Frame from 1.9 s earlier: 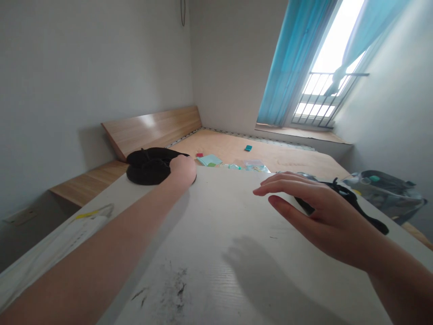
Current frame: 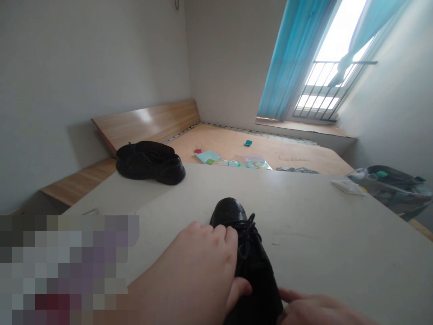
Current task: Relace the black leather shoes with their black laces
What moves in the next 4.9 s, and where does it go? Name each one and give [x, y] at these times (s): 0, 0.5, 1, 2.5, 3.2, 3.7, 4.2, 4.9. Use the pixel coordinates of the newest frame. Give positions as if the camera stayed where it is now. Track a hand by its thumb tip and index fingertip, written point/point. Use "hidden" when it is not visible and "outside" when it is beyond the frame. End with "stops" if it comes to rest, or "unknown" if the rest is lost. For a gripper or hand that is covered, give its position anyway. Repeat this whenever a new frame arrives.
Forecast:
black leather shoe: [247, 264] [238, 247] [246, 250] [264, 295] [254, 278] [265, 308] [262, 293] [261, 282]
black shoelace: [246, 233] [249, 245] [260, 256] [286, 241] [287, 248] [289, 262] [342, 294] [262, 266]
left hand: [244, 281]/[233, 251] [253, 289]/[251, 282] [255, 318]/[247, 288] [271, 271]/[266, 292] [283, 277]/[257, 299] [306, 223]/[277, 279] unknown

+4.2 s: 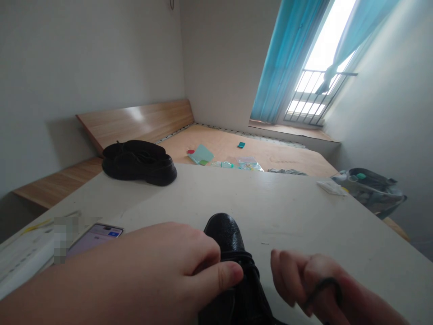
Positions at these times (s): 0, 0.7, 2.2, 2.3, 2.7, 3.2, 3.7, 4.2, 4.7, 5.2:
black leather shoe: [246, 291] [246, 280] [245, 286] [242, 284] [235, 295] [235, 286] [235, 297] [247, 317] [242, 288] [239, 284]
black shoelace: [318, 287] [247, 262] [248, 283] [246, 282] [275, 264] [238, 262] [244, 271] [242, 247] [266, 266] [284, 248]
right hand: [340, 280]/outside [258, 277]/[243, 265] [260, 293]/[255, 287] [261, 297]/[256, 289] [309, 278]/[308, 306] [275, 284]/[267, 304] [254, 263]/[254, 269] [268, 253]/[260, 251] [292, 269]/[289, 289] [334, 229]/[331, 250]

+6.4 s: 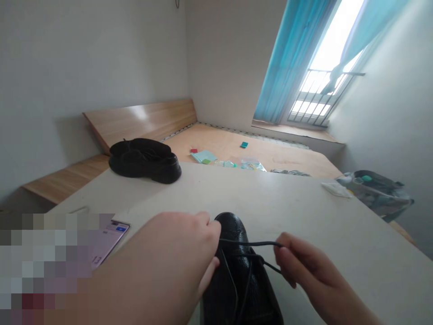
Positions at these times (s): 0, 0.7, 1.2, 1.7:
black leather shoe: [240, 278] [243, 284] [237, 288] [237, 288]
black shoelace: [260, 245] [278, 232] [260, 222] [337, 265]
left hand: [219, 253]/[217, 257] [218, 247]/[213, 260] [244, 191]/[244, 219] [323, 311]/[333, 301]
right hand: [276, 250]/[275, 272] [297, 210]/[296, 223] [277, 235]/[268, 239] [330, 282]/[287, 264]

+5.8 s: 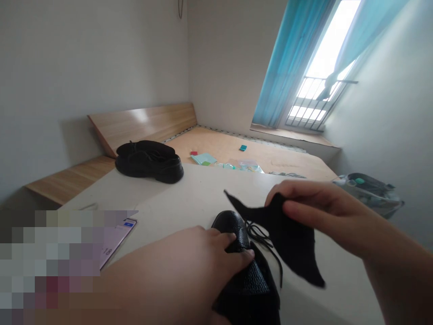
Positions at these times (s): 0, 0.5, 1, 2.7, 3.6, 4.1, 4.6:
black leather shoe: [247, 275] [236, 283] [224, 290] [230, 231] [180, 213] [153, 201] [133, 193]
black shoelace: [264, 242] [264, 242] [264, 242] hidden [172, 221] [145, 200] [126, 185]
black insole: [288, 235] [235, 248] [239, 250] [237, 207] [177, 178] [141, 165] [113, 154]
right hand: [278, 210]/[265, 213] outside/[247, 317] [263, 309]/[244, 312] [239, 261]/[242, 258] [255, 190]/[247, 200] [248, 198]/[240, 204] [224, 198]/[213, 190]

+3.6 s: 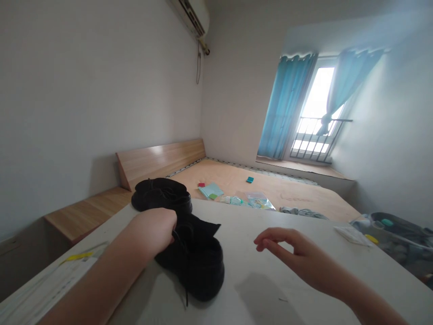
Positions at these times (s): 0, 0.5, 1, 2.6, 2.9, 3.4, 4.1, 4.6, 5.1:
black leather shoe: [161, 199] [161, 199] [161, 199] [252, 315] [246, 302] [245, 308] outside [252, 316] [252, 316]
black leather shoe: [191, 262] [166, 246] [149, 234] [148, 228] stops
black shoelace: [184, 271] [160, 244] [143, 226] [153, 236] stops
black shoelace: [154, 185] [154, 185] [154, 185] [154, 185] [229, 279] [288, 268] [292, 287] [303, 322] [303, 322]
black insole: [193, 227] [163, 211] [140, 199] stops
black insole: [162, 186] [162, 186] [162, 186] [162, 186] [241, 292] [252, 310] [272, 317] [250, 206] [257, 246]
right hand: [262, 239]/[256, 248] [256, 247]/[249, 252] [233, 244]/[222, 234] [276, 295]/[272, 294] [230, 321]/[220, 270] [273, 237]/[280, 241] [256, 252]/[271, 278] [260, 219]/[266, 236] [263, 229]/[273, 249]

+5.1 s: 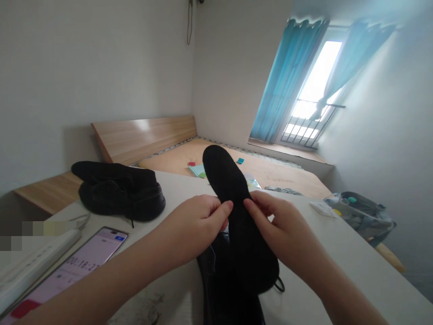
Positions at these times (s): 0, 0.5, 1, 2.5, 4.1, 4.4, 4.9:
black leather shoe: [227, 280] [227, 280] [227, 282] [226, 290] hidden [230, 291] [228, 291]
black insole: [240, 217] [236, 238] [245, 236] [224, 222] [247, 248] [253, 251] [254, 258]
left hand: [235, 201]/[217, 230] [223, 220]/[215, 247] [222, 222]/[212, 243] [211, 176]/[216, 185] unknown
right hand: [247, 199]/[254, 218] [240, 220]/[252, 242] [227, 242]/[231, 208] [233, 250]/[231, 247] [239, 231]/[244, 250] [244, 236]/[248, 249] [238, 239]/[237, 234]

